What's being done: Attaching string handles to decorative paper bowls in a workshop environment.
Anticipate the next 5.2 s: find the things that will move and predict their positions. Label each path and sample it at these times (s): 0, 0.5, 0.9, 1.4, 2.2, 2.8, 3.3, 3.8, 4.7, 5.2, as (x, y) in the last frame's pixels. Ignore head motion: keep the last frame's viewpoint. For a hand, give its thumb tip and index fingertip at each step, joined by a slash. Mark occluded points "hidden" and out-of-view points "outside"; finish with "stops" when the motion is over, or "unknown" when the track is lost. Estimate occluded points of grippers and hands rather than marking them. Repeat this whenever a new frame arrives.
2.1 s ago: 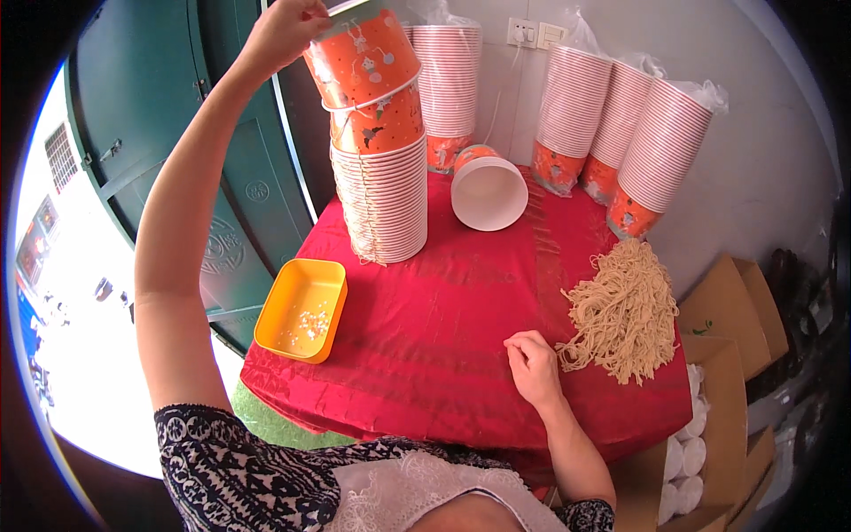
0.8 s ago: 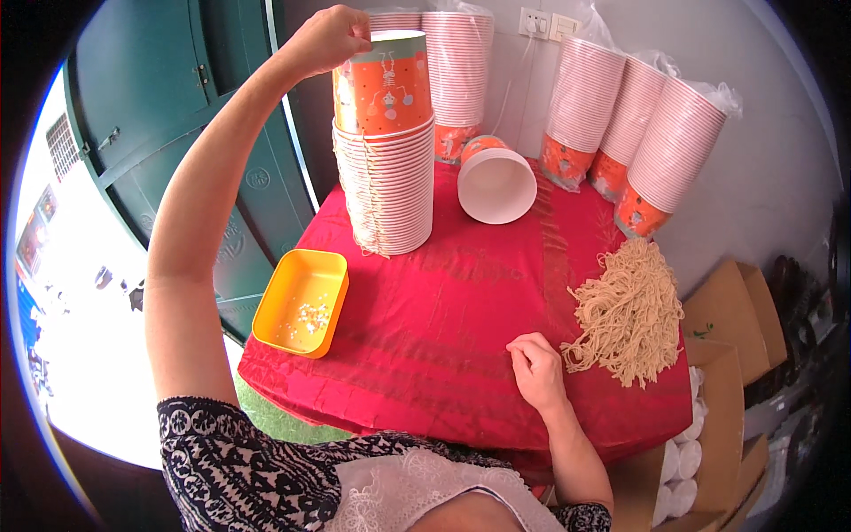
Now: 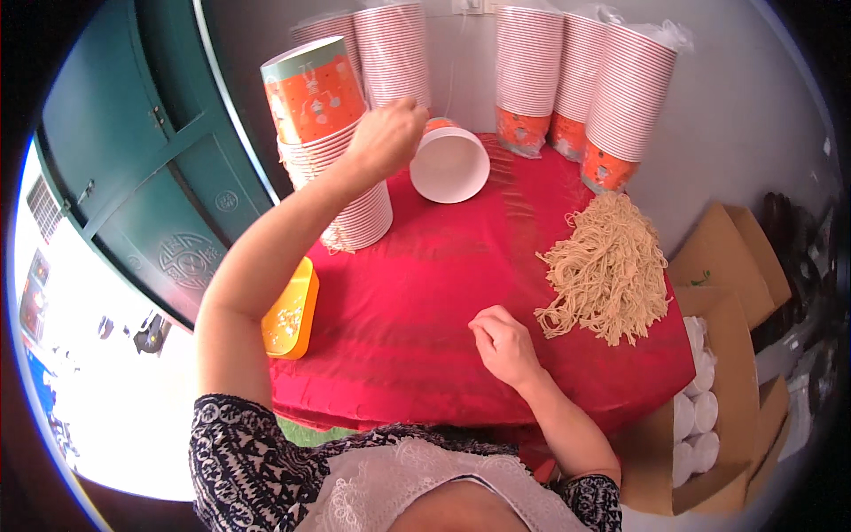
orange paper bowl with white inside: (449, 168) (442, 171) (468, 206) (478, 201) (480, 215) (478, 257) (449, 303) (443, 312) (447, 318) (459, 307)
short stack of orange paper bowls: (444, 133) (440, 134) (469, 162) (474, 158) (510, 191) stops
left hand: (410, 127)/(411, 122) (417, 148)/(418, 141) (438, 170)/(438, 156) (444, 179)/(445, 171) (432, 200)/(441, 171) (421, 244)/(436, 221) (451, 360)/(459, 266) (460, 372)/(461, 300) (449, 359)/(445, 349) (448, 359)/(448, 348)
right hand: (477, 329)/(475, 325) (467, 335)/(468, 333) (468, 332)/(469, 331) (467, 334)/(468, 334) (466, 336)/(467, 334) (479, 323)/(477, 308) (467, 364)/(473, 355) (480, 357)/(473, 344) (470, 364)/(469, 336) (454, 372)/(460, 354)

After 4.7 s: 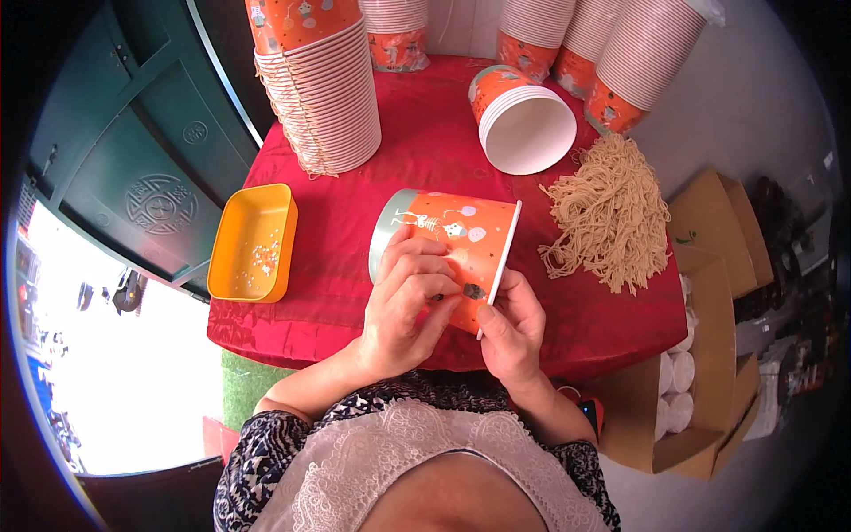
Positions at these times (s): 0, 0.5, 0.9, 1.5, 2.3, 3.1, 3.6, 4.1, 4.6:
orange paper bowl with white inside: (448, 250) (462, 239) (470, 237) (446, 220) (436, 226) stops
piece of tan string: hidden hidden hidden hidden hidden hidden (521, 308) (509, 329) (525, 293)
left hand: (454, 299)/(454, 289) (453, 299)/(457, 287) (448, 296)/(448, 287) (269, 229)/(263, 224) (226, 222)/(231, 213) (327, 289)/(355, 271) (439, 314)/(456, 285) (474, 328)/(478, 319) (425, 275)/(427, 274)
right hand: (480, 305)/(477, 273) (459, 313)/(466, 293) (452, 315)/(461, 297) (451, 295)/(439, 278) (572, 274)/(569, 264) (569, 264)/(572, 264) (522, 313)/(534, 311) (502, 329)/(518, 324) (475, 326)/(481, 330)

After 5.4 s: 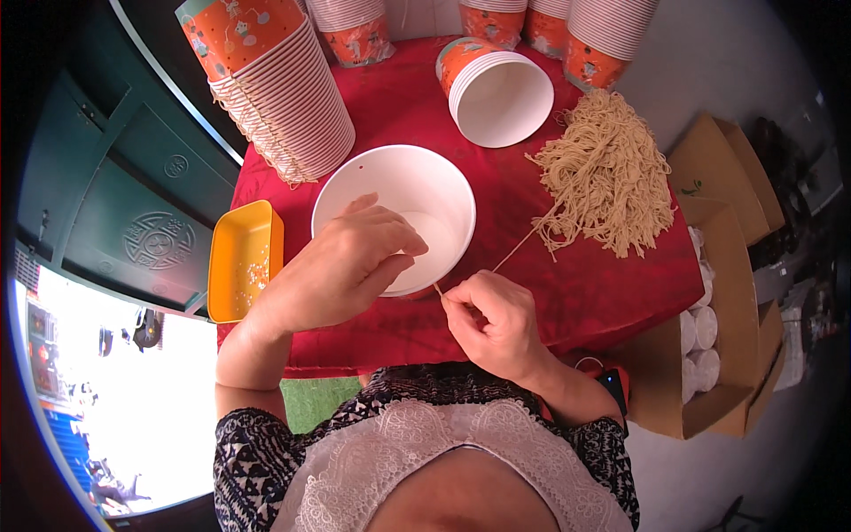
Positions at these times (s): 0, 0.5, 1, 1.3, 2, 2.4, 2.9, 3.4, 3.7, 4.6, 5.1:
orange paper bowl with white inside: (396, 217) (396, 217) (396, 212) (395, 212) (409, 198) stops
piece of tan string: (500, 266) (497, 258) (504, 269) (502, 264) (466, 267) (456, 241) (468, 227) (474, 222) (465, 230) (461, 219) (472, 222)
left hand: (400, 265)/(417, 254) (416, 281)/(436, 271) (410, 275)/(402, 271) (432, 280)/(418, 285) (453, 277)/(450, 270) (442, 258)/(444, 266) (460, 244)/(454, 248) (461, 236)/(450, 236) (457, 243)/(446, 238) (445, 237)/(438, 228) (445, 244)/(438, 242)
right hand: (449, 300)/(458, 305) (442, 291)/(453, 294) (448, 296)/(454, 290) (441, 292)/(446, 286) (482, 272)/(472, 265) (468, 263)/(467, 241) (474, 240)/(480, 235) (481, 248)/(480, 246) (477, 245)/(478, 237) (471, 227)/(465, 211) (470, 241)/(476, 237)

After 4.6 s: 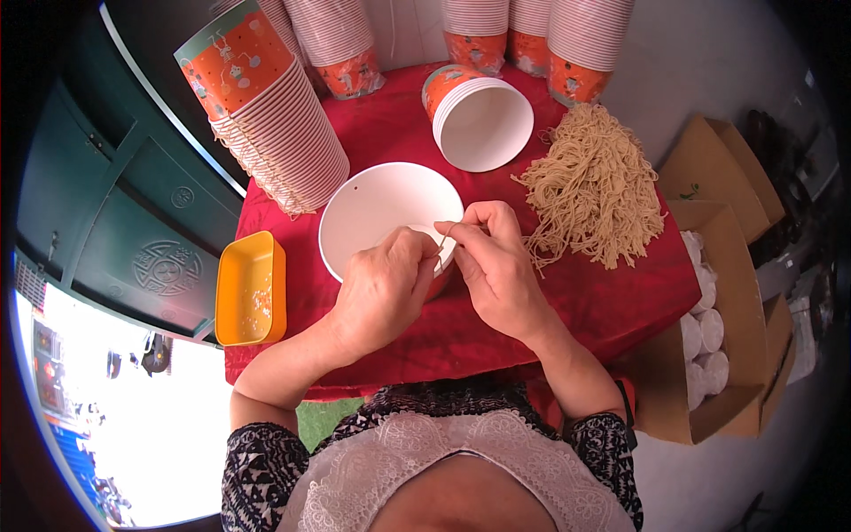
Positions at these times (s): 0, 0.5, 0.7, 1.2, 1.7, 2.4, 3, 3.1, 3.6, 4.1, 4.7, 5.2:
orange paper bowl with white inside: (392, 223) (392, 223) (392, 223) (392, 223) (392, 223) (392, 223) (392, 223) (392, 223) (392, 223) (392, 223) (394, 242) (393, 233)
piece of tan string: (444, 243) (455, 246) (458, 256) (456, 254) (443, 271) (439, 268) (443, 259) (444, 257) (484, 269) (478, 267) (512, 246) (502, 219)
left hand: (431, 261)/(423, 253) (431, 268)/(425, 266) (427, 257)/(422, 263) (417, 245)/(415, 248) (416, 283)/(417, 274) (427, 262)/(424, 257) (434, 279)/(434, 267) (432, 277)/(436, 266) (417, 282)/(420, 284) (410, 285)/(412, 298) (330, 204)/(370, 197) (383, 288)/(397, 279)
right hand: (455, 250)/(448, 236) (454, 263)/(459, 259) (452, 280)/(456, 275) (457, 284)/(458, 279) (449, 265)/(455, 260) (441, 273)/(445, 271) (447, 264)/(440, 270) (447, 265)/(442, 269) (460, 272)/(473, 264) (475, 259)/(484, 266) (526, 234)/(523, 236) (578, 265)/(551, 269)

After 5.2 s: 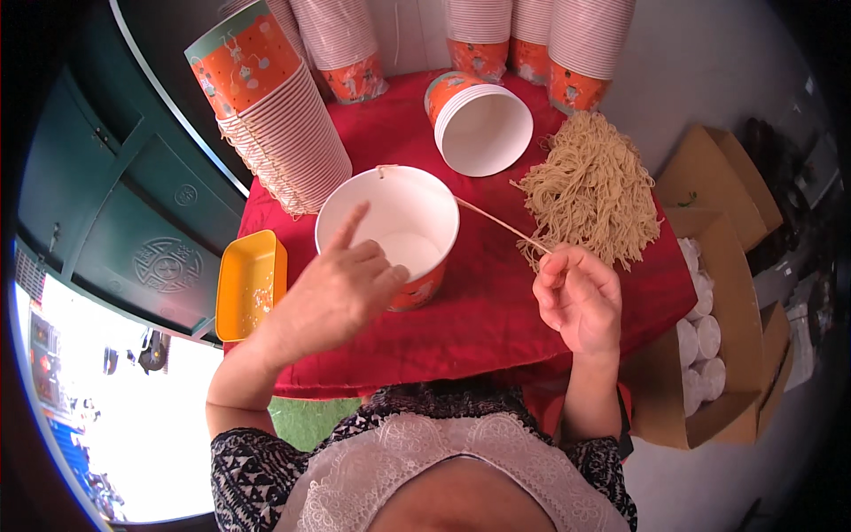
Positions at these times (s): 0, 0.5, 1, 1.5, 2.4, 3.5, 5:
piece of tan string: (497, 221) (490, 235) (485, 249) (477, 239) (468, 220) (467, 216) (431, 239)
left hand: (381, 288)/(394, 279) (451, 333)/(472, 305) (488, 348)/(482, 353) (452, 363)/(443, 352) (368, 292)/(363, 300) (405, 288)/(434, 268) (435, 276)/(429, 282)
right hand: (572, 266)/(545, 270) (600, 261)/(562, 263) (597, 267)/(549, 281) (459, 344)/(458, 327) (451, 326)/(462, 332) (438, 306)/(447, 310) (455, 281)/(446, 277)

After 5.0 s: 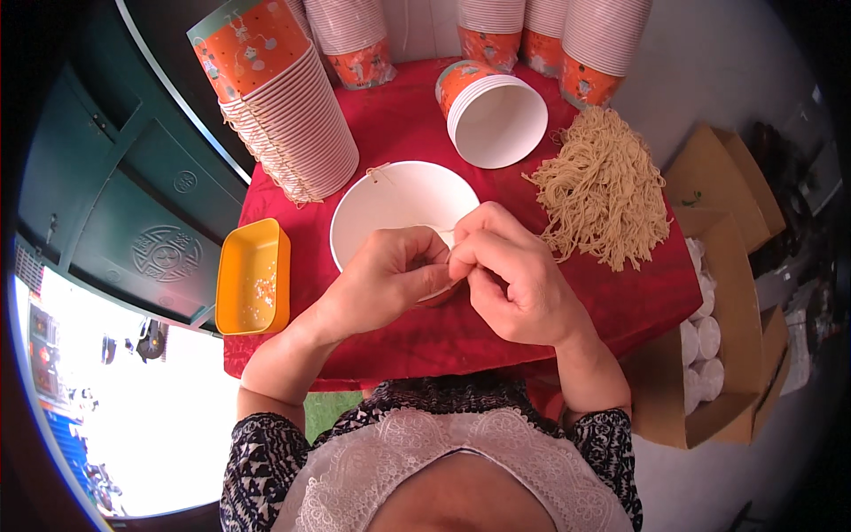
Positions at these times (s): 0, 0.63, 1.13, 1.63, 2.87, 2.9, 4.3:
piece of tan string: (449, 231) (458, 221) (457, 220) (456, 211) (433, 217) (433, 218) (439, 220)
left hand: (452, 270)/(445, 276) (450, 268)/(445, 272) (453, 262)/(444, 258) (452, 267)/(444, 262) (452, 271)/(445, 258) (452, 270)/(444, 259) (436, 268)/(431, 261)
right hand: (473, 275)/(466, 272) (466, 267)/(467, 259) (469, 278)/(475, 279) (470, 256)/(472, 251) (464, 265)/(466, 258) (464, 266)/(467, 258) (461, 272)/(468, 273)

